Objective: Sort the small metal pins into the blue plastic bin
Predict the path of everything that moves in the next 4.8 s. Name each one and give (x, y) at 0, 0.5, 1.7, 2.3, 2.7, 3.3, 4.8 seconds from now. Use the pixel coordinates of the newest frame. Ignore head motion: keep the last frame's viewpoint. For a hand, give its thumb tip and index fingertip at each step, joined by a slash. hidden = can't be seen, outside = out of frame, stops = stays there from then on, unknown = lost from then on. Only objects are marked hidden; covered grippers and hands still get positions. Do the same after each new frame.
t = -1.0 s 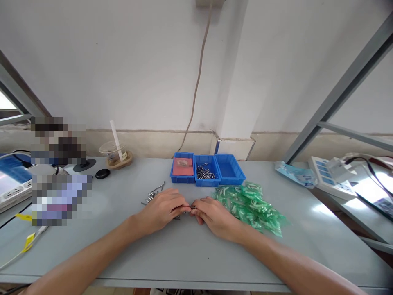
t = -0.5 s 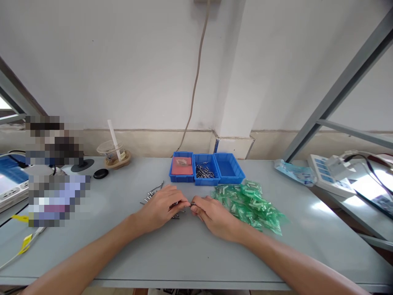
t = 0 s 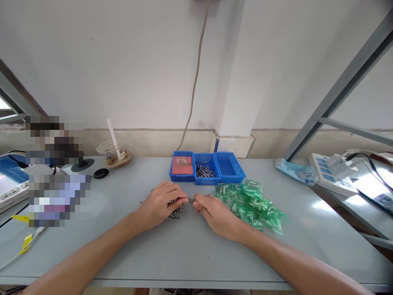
small bunch of metal pins: (174, 202) (173, 199) (176, 201) (175, 201) (181, 205) (181, 204) (177, 184)
small metal pins: (192, 201) (192, 198) (191, 198) (191, 201) (191, 200) (193, 202) (205, 189)
left hand: (185, 200)/(185, 201) (186, 197)/(185, 201) (186, 200)/(190, 197) (185, 199)/(186, 201) (184, 197)/(184, 202) (184, 197)/(181, 203) (173, 181)/(170, 188)
right hand: (198, 202)/(201, 212) (197, 200)/(201, 212) (196, 202)/(199, 214) (196, 201)/(201, 213) (195, 200)/(201, 212) (197, 197)/(197, 204) (209, 184)/(210, 188)

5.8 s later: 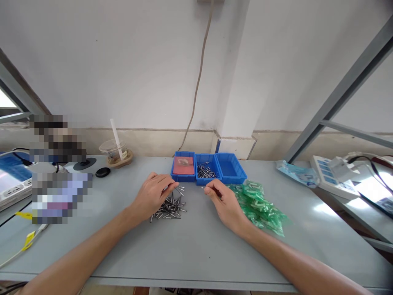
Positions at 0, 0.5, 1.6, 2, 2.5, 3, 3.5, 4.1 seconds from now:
small metal pins: (205, 188) (207, 183) (211, 184) (212, 184) (212, 184) (210, 184) (209, 189) (204, 185)
left hand: (176, 184)/(172, 190) (175, 183)/(168, 192) (170, 180)/(161, 191) (169, 179)/(161, 190) (170, 180)/(160, 191) (168, 179)/(159, 190) (171, 181)/(164, 192) (174, 182)/(171, 188)
right hand: (207, 187)/(209, 196) (210, 185)/(208, 186) unknown

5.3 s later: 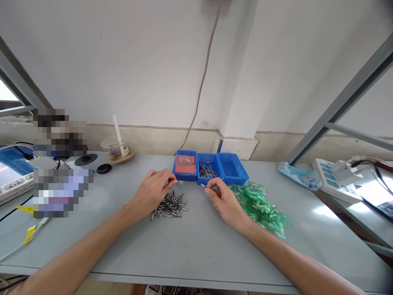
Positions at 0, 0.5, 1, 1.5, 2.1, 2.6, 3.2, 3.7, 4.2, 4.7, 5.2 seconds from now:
small metal pins: (204, 186) (205, 186) (205, 185) (205, 186) (204, 188) (207, 189) (207, 185) (210, 185) (208, 184) (209, 188) (213, 186)
left hand: (176, 180)/(174, 183) (175, 181)/(173, 184) (177, 182)/(174, 185) (176, 182)/(174, 186) (176, 183)/(173, 187) (176, 183)/(172, 187) (178, 185)/(173, 189) (177, 184)/(170, 191) stops
right hand: (207, 188)/(208, 191) (207, 188)/(209, 191) (209, 184)/(210, 193) (210, 184)/(211, 196) (208, 188)/(209, 193) (210, 182)/(218, 196) (211, 182)/(212, 193) (214, 179)/(222, 193) (212, 182)/(217, 192) (211, 181)/(213, 194) (214, 181)/(217, 189)

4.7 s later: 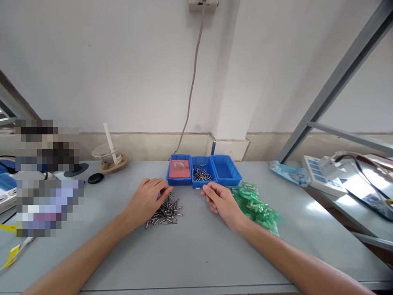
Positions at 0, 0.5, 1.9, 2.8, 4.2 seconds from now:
small bunch of metal pins: (164, 191) (164, 191) (173, 203) (173, 205) (166, 188)
small metal pins: (202, 192) (206, 190) (190, 206) (189, 206) (202, 194)
left hand: (170, 188)/(164, 195) (170, 188)/(163, 195) (180, 202)/(178, 206) (181, 204)/(178, 208) (169, 185)/(167, 190)
right hand: (203, 185)/(206, 197) (206, 184)/(210, 192) (192, 207)/(191, 213) (192, 207)/(193, 213) (204, 198)/(212, 203)

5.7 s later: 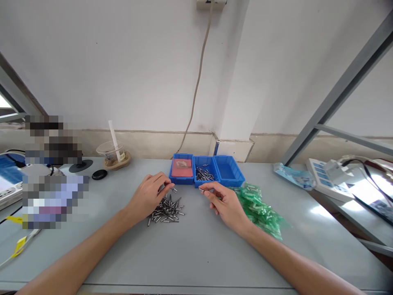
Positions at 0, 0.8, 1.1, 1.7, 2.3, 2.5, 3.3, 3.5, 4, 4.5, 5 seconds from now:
small bunch of metal pins: (168, 188) (168, 188) (168, 188) (169, 188) (168, 188) (168, 188) (166, 188) (166, 188) (165, 189) (168, 197) (172, 203)
small metal pins: (202, 191) (205, 185) (207, 185) (203, 187) (208, 184) (209, 183) hidden hidden hidden hidden hidden
left hand: (172, 184)/(169, 188) (172, 185)/(169, 189) (172, 184)/(169, 189) (172, 185)/(169, 189) (172, 185)/(169, 189) (172, 184)/(169, 189) (173, 185)/(168, 190) (173, 185)/(168, 191) (173, 185)/(167, 191) (179, 195)/(175, 201) (183, 201)/(177, 207)
right hand: (205, 191)/(200, 190) (208, 184)/(205, 195) (207, 186)/(206, 189) (204, 191)/(207, 192) (209, 184)/(207, 191) (210, 183)/(208, 190) (209, 183)/(214, 195) (211, 180)/(213, 194) (212, 180)/(207, 175) (196, 205)/(190, 208) (193, 216)/(181, 217)

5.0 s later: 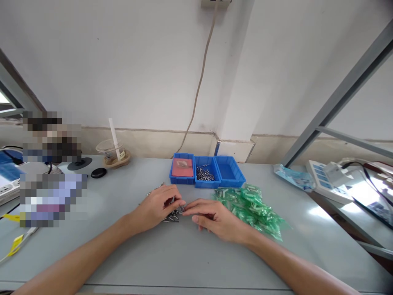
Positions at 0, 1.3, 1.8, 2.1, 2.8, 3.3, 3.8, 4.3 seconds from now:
small bunch of metal pins: (173, 202) (159, 182) (162, 185) (164, 185) stops
thin metal pin: (183, 210) (193, 203) stops
left hand: (183, 201)/(177, 207) (163, 176)/(155, 185) (163, 182)/(159, 186) (165, 184)/(160, 187) (165, 186)/(165, 189) (164, 185)/(163, 188) (163, 186)/(164, 188) (164, 187)/(161, 192)
right hand: (194, 217)/(182, 217) (196, 209)/(199, 211) (197, 208)/(199, 210) (198, 208)/(199, 210) (199, 200)/(199, 203) stops

